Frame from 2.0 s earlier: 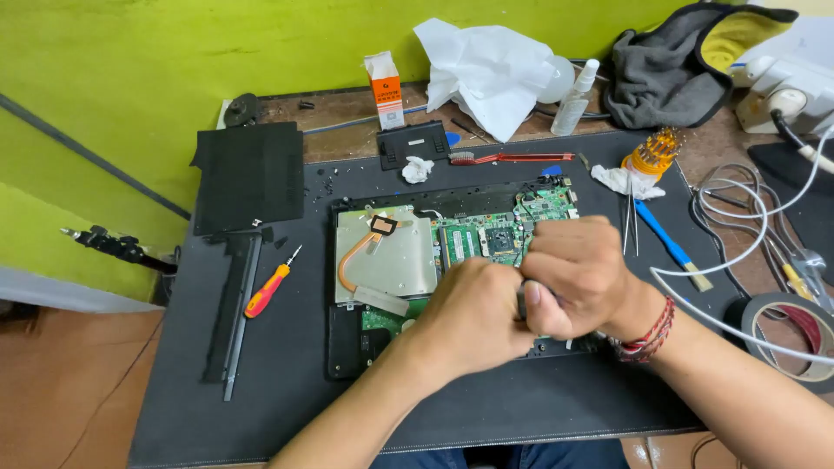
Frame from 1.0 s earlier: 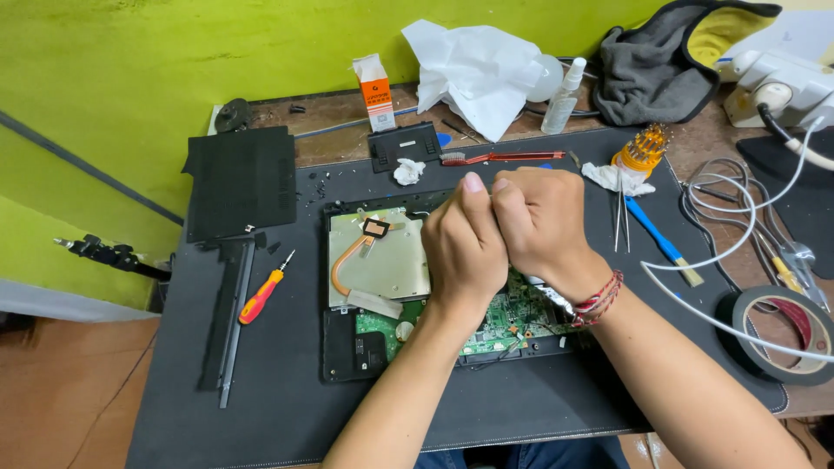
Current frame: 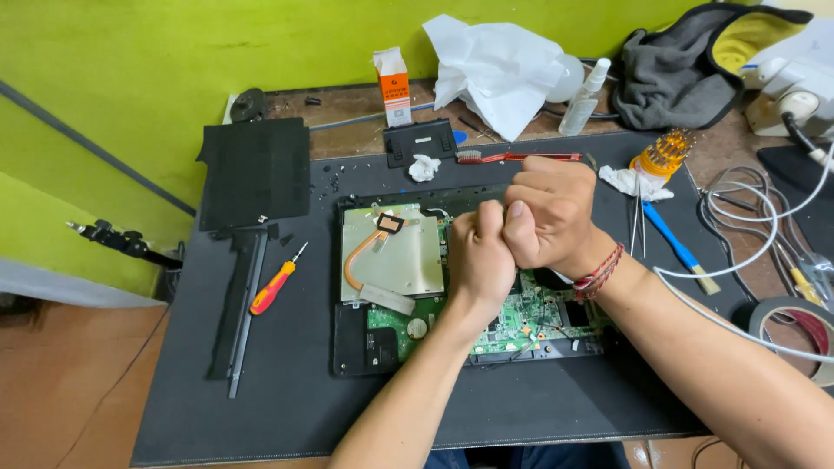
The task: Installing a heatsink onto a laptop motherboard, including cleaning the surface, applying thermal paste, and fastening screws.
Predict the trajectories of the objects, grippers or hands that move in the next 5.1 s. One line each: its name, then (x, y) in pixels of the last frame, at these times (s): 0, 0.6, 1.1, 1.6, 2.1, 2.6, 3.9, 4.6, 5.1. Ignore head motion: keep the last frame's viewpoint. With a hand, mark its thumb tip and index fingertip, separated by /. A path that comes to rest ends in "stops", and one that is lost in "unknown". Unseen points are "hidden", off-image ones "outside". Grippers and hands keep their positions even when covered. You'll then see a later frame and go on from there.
small grey thermal paste jar with blue lid: hidden (477, 195) (492, 187) (517, 206) (540, 239) (550, 250) (557, 260) (529, 199) (514, 195)
left hand: (502, 202)/(516, 255) (455, 171)/(491, 214) (475, 176)/(511, 201) (491, 189)/(545, 214) (545, 226)/(529, 227) (584, 250)/(540, 241) (547, 228)/(541, 274) (515, 206)/(530, 211) (489, 198)/(530, 211)
right hand: (514, 202)/(529, 230) (546, 167)/(556, 221) (652, 157)/(631, 171) (523, 234)/(517, 186) (545, 243)/(535, 264) (552, 213)/(539, 258) (580, 211)/(563, 251) (541, 215)/(539, 207) (546, 213)/(535, 226)

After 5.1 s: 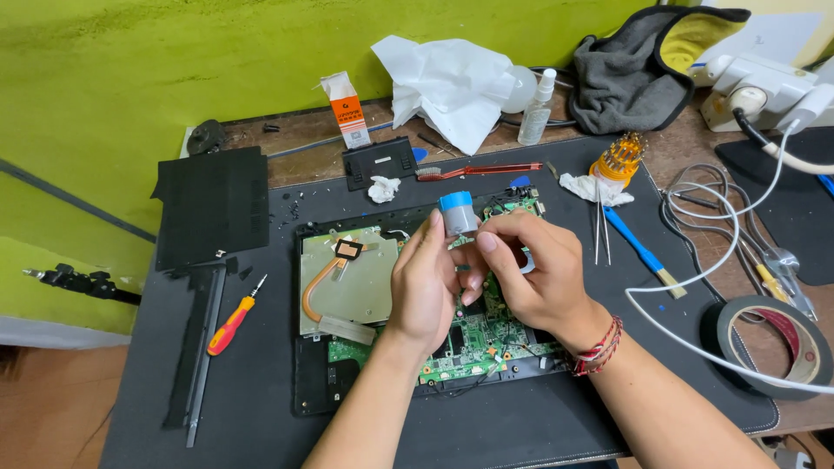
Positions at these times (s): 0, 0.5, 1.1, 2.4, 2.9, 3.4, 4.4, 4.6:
small grey thermal paste jar with blue lid: (457, 212) (463, 228) (481, 255) (330, 210) (335, 207) (345, 206) hidden hidden
white tissue sheet: (444, 78) (444, 78) (444, 78) (444, 78) (439, 75) (430, 78) (400, 225) (399, 234)
left hand: (434, 217)/(479, 226) (440, 213)/(471, 257) (488, 259)/(477, 264) (312, 215)/(338, 213) (317, 212)/(346, 212) (329, 212)/(359, 214) (417, 210)/(425, 201) (426, 218)/(421, 204)
right hand: (487, 230)/(477, 245) (485, 231)/(475, 200) (491, 243)/(491, 266) (407, 137)/(397, 135) (440, 126)/(423, 131) (435, 110)/(424, 102) (419, 193)/(416, 186) (420, 195)/(425, 192)

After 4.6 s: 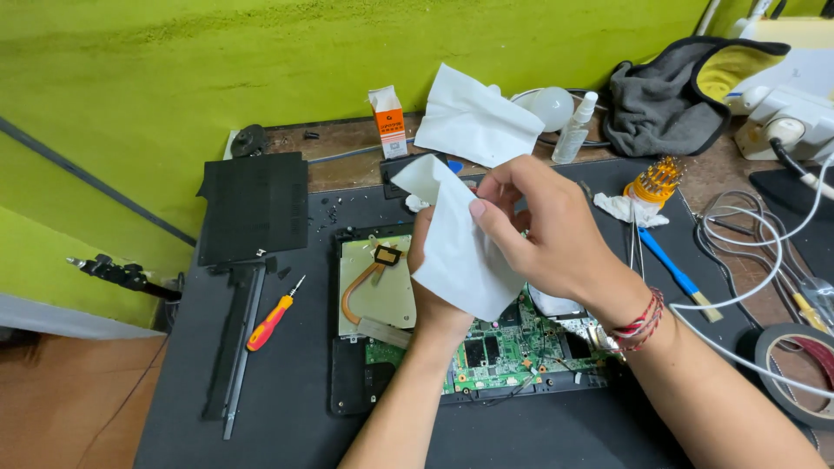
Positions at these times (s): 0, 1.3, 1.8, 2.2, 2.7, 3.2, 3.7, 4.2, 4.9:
small grey thermal paste jar with blue lid: hidden hidden hidden (447, 206) (445, 208) (444, 205) (468, 187) (470, 212) (468, 205)
white tissue sheet: (459, 244) (473, 296) (468, 177) (523, 99) (446, 183) (476, 195) (502, 185) (505, 205) (490, 197)
left hand: (478, 229)/(472, 216) (480, 247)/(472, 240) (419, 215)/(443, 197) (434, 213)/(457, 201) (424, 210)/(468, 203) (432, 206)/(444, 195) (458, 227)/(444, 189) (470, 237)/(453, 204) (474, 230)/(444, 202)
right hand: (480, 207)/(484, 205) (484, 234)/(508, 277) (513, 149)/(518, 196) (542, 112)/(556, 103) (470, 181)/(469, 164) (452, 231)/(441, 181) (469, 217)/(466, 175) (486, 233)/(468, 210) (489, 225)/(454, 185)

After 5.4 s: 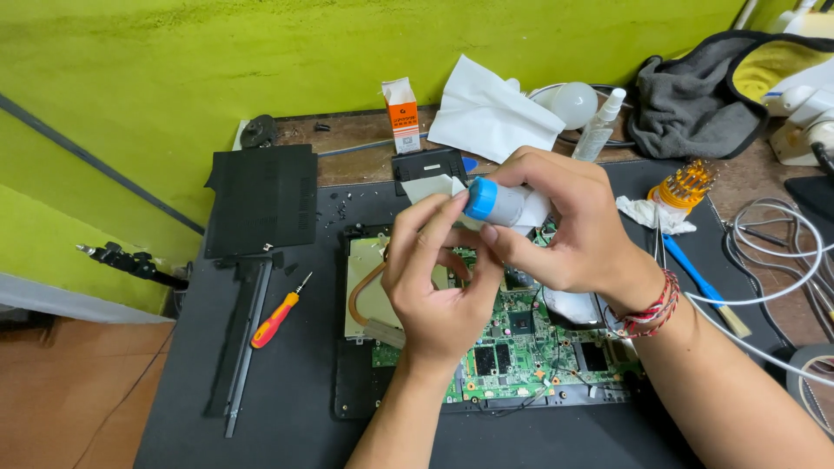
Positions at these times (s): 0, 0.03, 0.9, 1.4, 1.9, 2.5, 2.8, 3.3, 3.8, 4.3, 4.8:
small grey thermal paste jar with blue lid: (495, 203) (497, 203) (485, 228) (475, 256) (441, 265) hidden hidden hidden (416, 199) (432, 211) (439, 217)
white tissue sheet: (526, 211) (528, 211) (525, 240) (501, 281) (494, 335) (486, 270) (482, 240) (466, 221) (451, 204) (469, 204) (475, 229)
left hand: (481, 232)/(463, 200) (478, 236)/(464, 201) (463, 239)/(468, 209) (469, 259)/(483, 262) (430, 250)/(458, 251) (435, 231)/(457, 257) (449, 245)/(464, 279) (458, 230)/(477, 271) (400, 201)/(428, 195) (438, 211)/(454, 207) (446, 218)/(470, 222)
right hand: (487, 227)/(486, 191) (487, 227)/(487, 192) (481, 245)/(497, 221) (489, 232)/(497, 262) (447, 230)/(484, 282) (484, 223)/(510, 280) (504, 246)/(516, 283) (488, 219)/(506, 252) (448, 226)/(438, 190) (477, 195)/(462, 168) (464, 199)/(467, 209)

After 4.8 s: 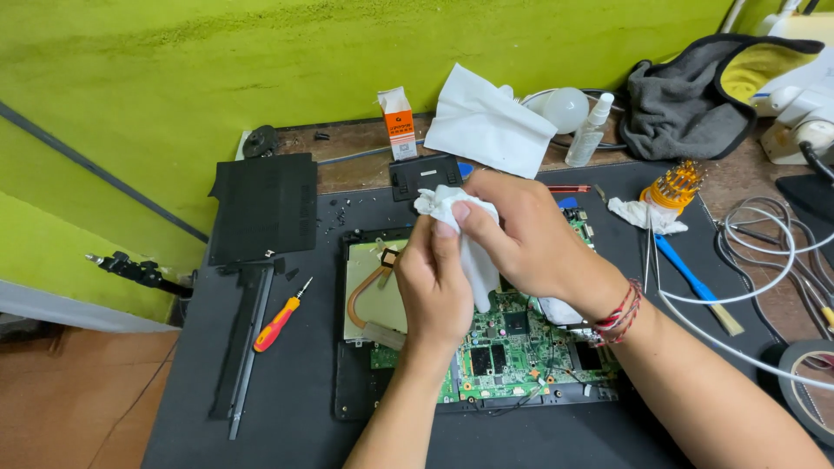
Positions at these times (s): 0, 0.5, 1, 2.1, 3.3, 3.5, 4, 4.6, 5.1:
small grey thermal paste jar with blue lid: (432, 221) (438, 227) (445, 233) hidden hidden hidden (448, 229) (442, 213) (446, 210)
white tissue sheet: (467, 232) (476, 248) (485, 175) (484, 234) hidden hidden (509, 190) (481, 215) (503, 210)
left hand: (437, 221)/(462, 225) (451, 260)/(474, 281) (416, 226)/(453, 248) (453, 239)/(477, 250) (461, 264)/(478, 280) (449, 247)/(478, 274) (423, 219)/(460, 250) (419, 211)/(465, 236) (438, 211)/(453, 227)
right hand: (454, 203)/(459, 213) (474, 207)/(487, 246) (487, 167)/(493, 122) (476, 217)/(488, 238) (495, 251)/(515, 288) (494, 246)/(512, 278) (493, 166)/(504, 185) (458, 211)/(434, 189) (453, 216)/(438, 194)

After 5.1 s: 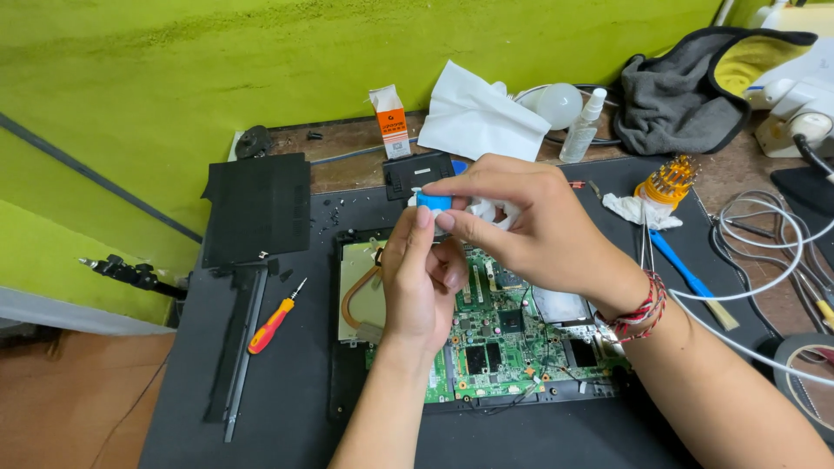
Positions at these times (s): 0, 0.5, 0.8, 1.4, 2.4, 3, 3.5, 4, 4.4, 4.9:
small grey thermal paste jar with blue lid: (434, 211) (429, 210) (411, 210) (416, 203) (434, 207) (459, 210) (464, 206) (450, 211) (457, 221) (465, 231)
white tissue sheet: (490, 211) (499, 193) (508, 202) (497, 193) (511, 208) (511, 200) (511, 195) (495, 164) (495, 221) (501, 252)
left hand: (427, 212)/(442, 228) (406, 214)/(459, 228) (389, 211)/(438, 229) (391, 212)/(447, 208) (409, 209)/(466, 202) (454, 214)/(459, 258) (475, 216)/(460, 206) (466, 223)/(443, 197) (460, 228)/(448, 212) (475, 240)/(443, 227)
right hand: (440, 218)/(425, 195) (507, 147)/(501, 159) (514, 165)/(510, 189) (472, 190)/(482, 180) (464, 202)/(447, 207) (475, 216)/(495, 225) (483, 193)/(487, 192) (493, 166)/(480, 151) (473, 176)/(458, 204) (470, 198)/(494, 235)

